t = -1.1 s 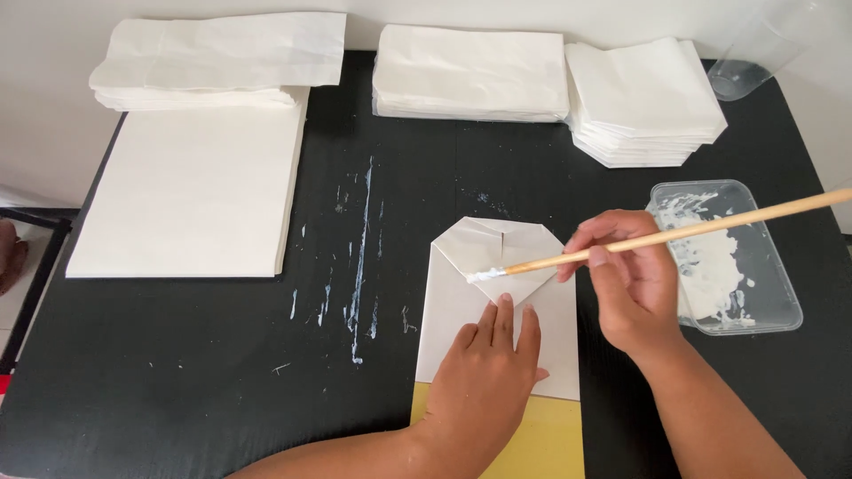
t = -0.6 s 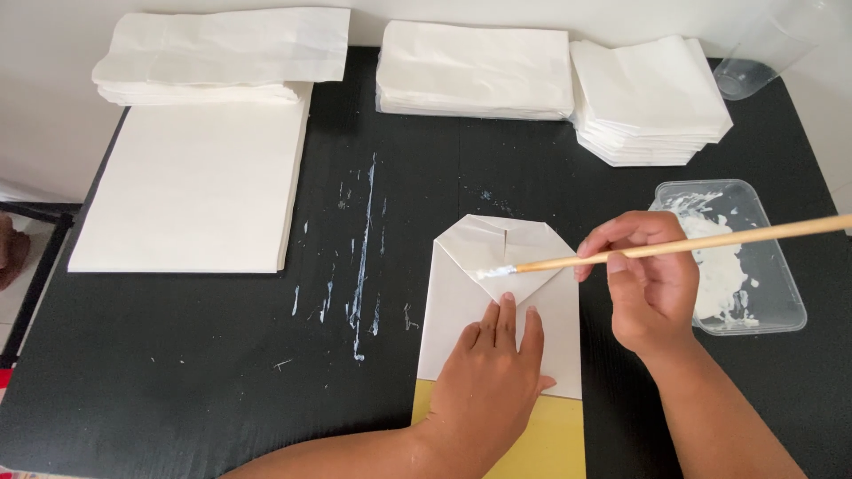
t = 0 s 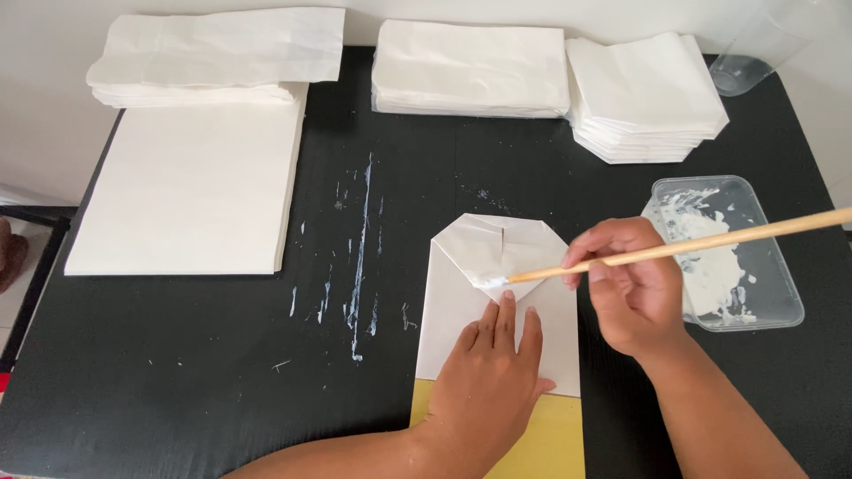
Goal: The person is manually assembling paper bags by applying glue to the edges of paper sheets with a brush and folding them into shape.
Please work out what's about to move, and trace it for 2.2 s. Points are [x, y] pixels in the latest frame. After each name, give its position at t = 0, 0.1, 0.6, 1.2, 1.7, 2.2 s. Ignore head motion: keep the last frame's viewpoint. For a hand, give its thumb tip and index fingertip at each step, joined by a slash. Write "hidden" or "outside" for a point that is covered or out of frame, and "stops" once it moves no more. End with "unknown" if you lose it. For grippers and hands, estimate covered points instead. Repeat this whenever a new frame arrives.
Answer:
long wooden glue brush: [671, 249] [672, 253] [679, 255] [683, 249] [682, 260] [663, 206]
left hand: [551, 388]/[530, 316] [550, 390]/[529, 314] [551, 396]/[534, 321] [481, 303]/[497, 265] [487, 284]/[494, 274] [494, 291]/[507, 280]
right hand: [591, 263]/[585, 249] [608, 265]/[593, 255] [632, 262]/[620, 250] [647, 252]/[647, 240] [633, 269]/[626, 260] [623, 213]/[620, 206]

